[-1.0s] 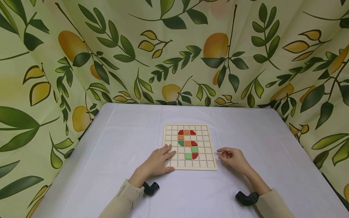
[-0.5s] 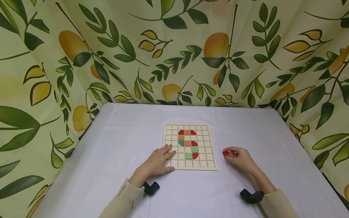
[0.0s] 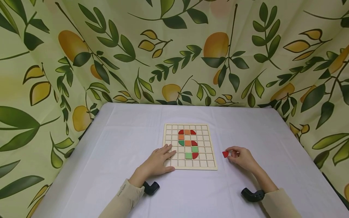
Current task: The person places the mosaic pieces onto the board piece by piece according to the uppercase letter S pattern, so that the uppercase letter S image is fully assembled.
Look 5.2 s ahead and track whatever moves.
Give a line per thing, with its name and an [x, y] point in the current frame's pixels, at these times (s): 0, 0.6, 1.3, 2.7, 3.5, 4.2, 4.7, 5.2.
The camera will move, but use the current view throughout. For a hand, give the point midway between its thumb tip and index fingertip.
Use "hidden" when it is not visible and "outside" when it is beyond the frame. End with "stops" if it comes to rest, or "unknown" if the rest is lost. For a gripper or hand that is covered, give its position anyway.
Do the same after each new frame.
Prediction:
red quarter-circle mosaic piece: [225, 154] [225, 154] [223, 154] [213, 151] [204, 148] [199, 149] [195, 150] [192, 151]
right hand: [231, 156] [228, 155] [226, 156] [215, 153] [207, 152] [201, 152] [197, 152] [193, 154]

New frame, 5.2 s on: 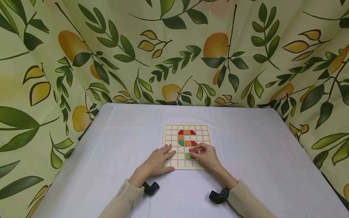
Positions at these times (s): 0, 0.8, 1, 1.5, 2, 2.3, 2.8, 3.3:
red quarter-circle mosaic piece: [192, 151] [185, 154] [184, 154] [183, 154] [182, 154] [182, 155] [181, 155] hidden
right hand: [193, 154] [187, 157] [186, 157] stops

